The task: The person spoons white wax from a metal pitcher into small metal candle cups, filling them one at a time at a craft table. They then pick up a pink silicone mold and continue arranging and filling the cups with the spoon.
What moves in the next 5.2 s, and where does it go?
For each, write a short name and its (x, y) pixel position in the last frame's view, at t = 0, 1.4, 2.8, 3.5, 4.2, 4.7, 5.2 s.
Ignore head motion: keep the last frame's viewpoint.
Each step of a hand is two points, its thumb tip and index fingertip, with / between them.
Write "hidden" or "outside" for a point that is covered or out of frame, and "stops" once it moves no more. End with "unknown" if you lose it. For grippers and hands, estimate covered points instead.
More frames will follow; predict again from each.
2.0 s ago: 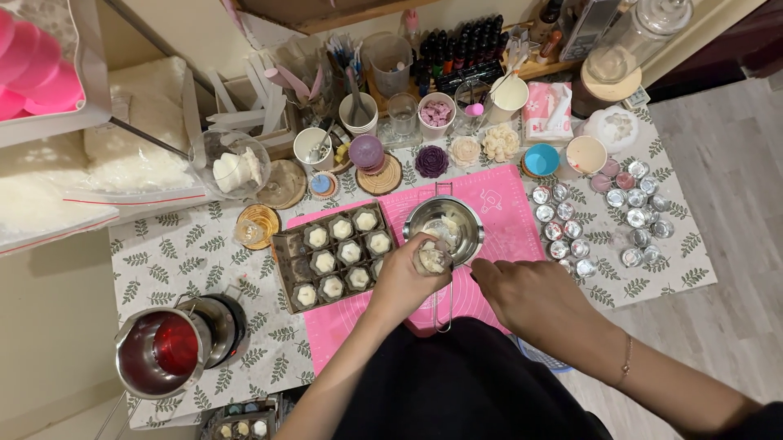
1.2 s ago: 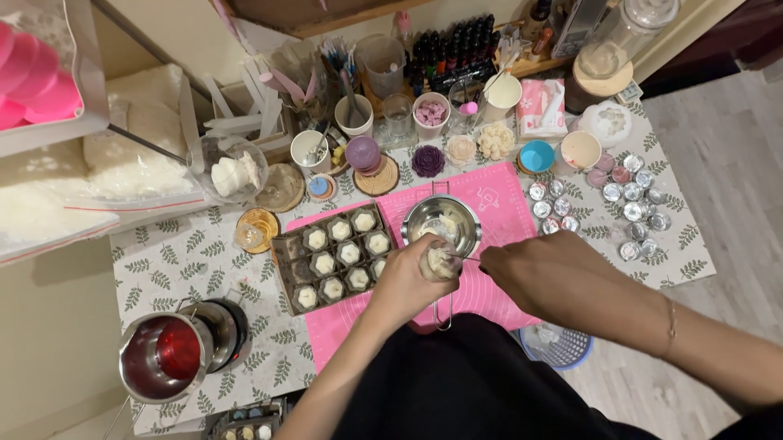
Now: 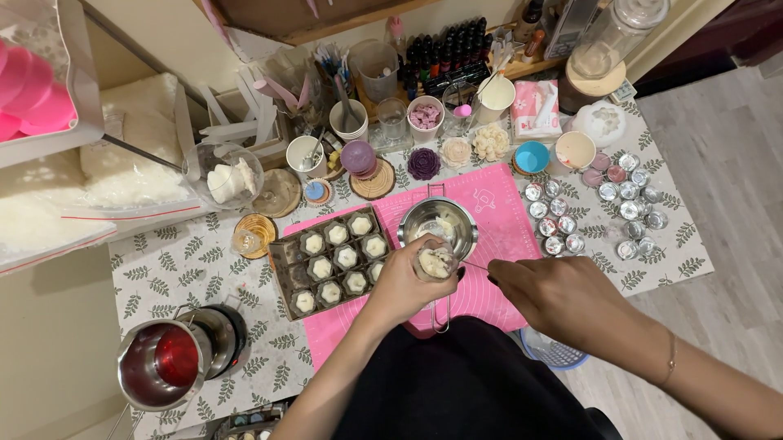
small clear glass cup: (436, 260) (415, 249) (426, 245) (416, 251) (420, 250) (419, 252) (427, 247)
thin metal spoon: (475, 265) (447, 248) (451, 250) (478, 255) (486, 245) (445, 255) (455, 255)
left hand: (457, 279)/(448, 255) (432, 261)/(426, 261) (442, 259)/(437, 257) (434, 261)/(425, 248) (436, 262)/(424, 243) (438, 262)/(421, 238) (435, 261)/(415, 230)
right hand: (506, 287)/(495, 268) (471, 266)/(472, 260) (469, 267)/(466, 253) (496, 264)/(490, 273) (502, 251)/(493, 262) (470, 282)/(462, 258) (475, 274)/(469, 259)

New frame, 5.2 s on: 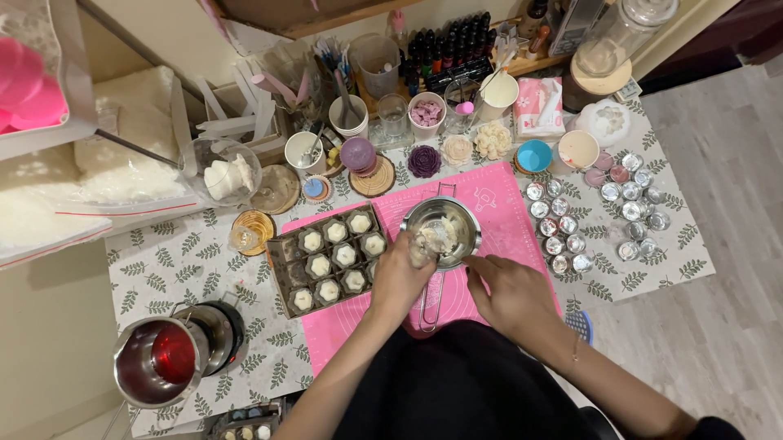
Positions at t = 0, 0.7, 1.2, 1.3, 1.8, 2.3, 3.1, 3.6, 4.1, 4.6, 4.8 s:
small clear glass cup: (423, 247) (416, 245) (423, 237) (420, 238) (415, 242) (428, 250) (426, 263) (430, 252) (432, 245) (421, 251) (423, 250)
thin metal spoon: (451, 255) (458, 252) (476, 239) (475, 243) (481, 250) (447, 258) (453, 257) (448, 254) (447, 239) (447, 249) (451, 251)
left hand: (432, 260)/(412, 230) (432, 261)/(418, 233) (431, 259)/(406, 226) (429, 254)/(402, 228) (429, 259)/(420, 230) (441, 256)/(426, 233) (442, 275)/(433, 245) (444, 260)/(428, 236) (441, 267)/(432, 222) (442, 260)/(424, 237) (442, 254)/(425, 234)
right hand: (471, 275)/(465, 260) (472, 267)/(473, 258) (494, 256)/(491, 250) (489, 258)/(488, 253) (495, 260)/(486, 250) (472, 286)/(462, 261) (470, 259)/(465, 264) (470, 274)/(473, 272) (481, 253)/(470, 239) (480, 272)/(467, 249) (475, 276)/(470, 257)

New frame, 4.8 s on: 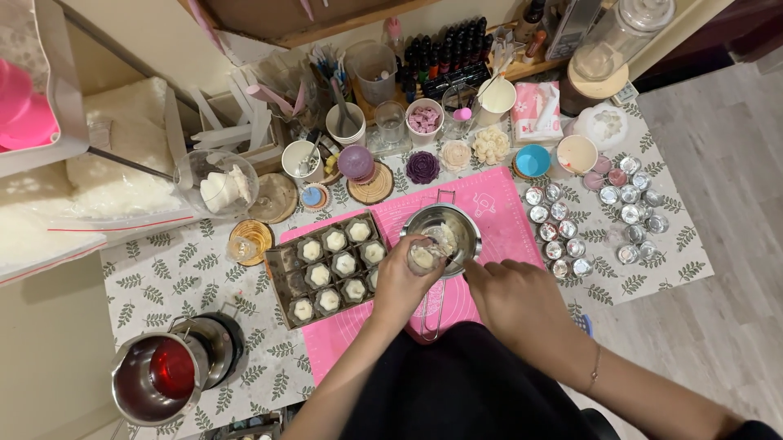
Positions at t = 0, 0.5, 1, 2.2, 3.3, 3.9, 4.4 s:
small clear glass cup: (425, 257) (431, 263) (434, 268) (421, 241) (412, 257) (412, 265) (409, 245)
thin metal spoon: (454, 259) (449, 272) hidden (447, 241) (425, 248) (430, 246) (434, 254)
left hand: (444, 261)/(427, 241) (444, 265)/(425, 240) (449, 267)/(430, 248) (444, 246)/(427, 230) (429, 258)/(409, 239) (430, 266)/(413, 245) (427, 246)/(404, 227)
right hand: (479, 284)/(473, 265) (475, 304)/(472, 288) (485, 286)/(480, 278) (493, 264)/(477, 243) (455, 257)/(464, 258) (451, 248)/(464, 251) (457, 274)/(465, 272)

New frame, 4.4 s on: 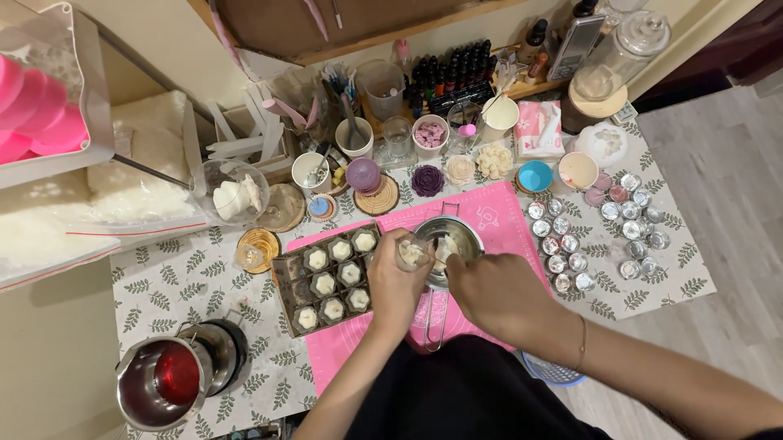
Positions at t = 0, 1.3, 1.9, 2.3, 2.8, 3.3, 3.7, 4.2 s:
small clear glass cup: (414, 252) (420, 255) (421, 252) (426, 262) (430, 264) (436, 256) (436, 255) (424, 258)
thin metal spoon: (438, 260) (442, 248) (446, 255) (442, 249) (453, 254) (466, 246) (468, 257) (477, 257)
left hand: (431, 253)/(409, 234) (436, 268)/(424, 224) (441, 259)/(417, 236) (439, 262)/(421, 245) (445, 271)/(429, 246) (443, 269)/(418, 240) (445, 271)/(419, 243) (441, 271)/(426, 239)
right hand: (461, 280)/(468, 278) (468, 261)/(473, 255) (474, 280)/(473, 269) (469, 253)/(479, 258) (468, 254)/(474, 265) (481, 254)/(479, 261) (487, 269)/(487, 269) (494, 267)/(490, 260)

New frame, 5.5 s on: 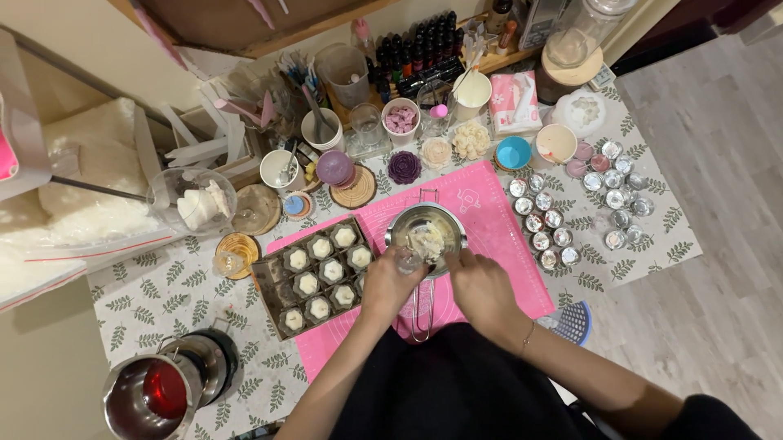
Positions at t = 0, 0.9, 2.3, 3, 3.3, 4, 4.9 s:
thin metal spoon: (434, 257) (427, 271) (431, 265) (441, 264) (433, 266) (443, 265) (441, 249)
left hand: (424, 267)/(403, 254) (429, 279)/(424, 255) (426, 269)/(422, 256) (435, 287)/(433, 256) (432, 273)/(424, 257) (435, 281)/(427, 248) (427, 285)/(419, 256)
right hand: (462, 274)/(453, 255) (456, 286)/(444, 271) (454, 287)/(451, 277) (458, 280)/(463, 279) (454, 285)/(452, 275) (458, 280)/(465, 278) (455, 260)/(459, 254)

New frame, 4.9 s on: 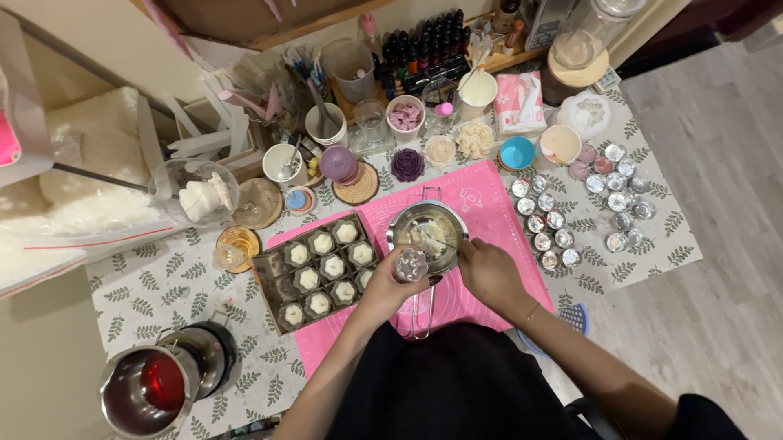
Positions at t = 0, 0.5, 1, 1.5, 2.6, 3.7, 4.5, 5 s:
thin metal spoon: (445, 244) (455, 260) (458, 260) (441, 269) (463, 255) (437, 260) (428, 270) (428, 267)
left hand: (430, 280)/(423, 251) (428, 279)/(416, 247) (420, 277)/(408, 250) (430, 273)/(412, 252) (423, 265)/(405, 236) (424, 272)/(415, 242) (429, 282)/(427, 250) (435, 272)/(426, 243)
right hand: (459, 256)/(463, 250) (470, 276)/(471, 269) (474, 272)/(469, 264) (456, 283)/(456, 276) (476, 265)/(471, 258) (459, 275)/(452, 261) (452, 283)/(450, 274) (447, 282)/(451, 283)

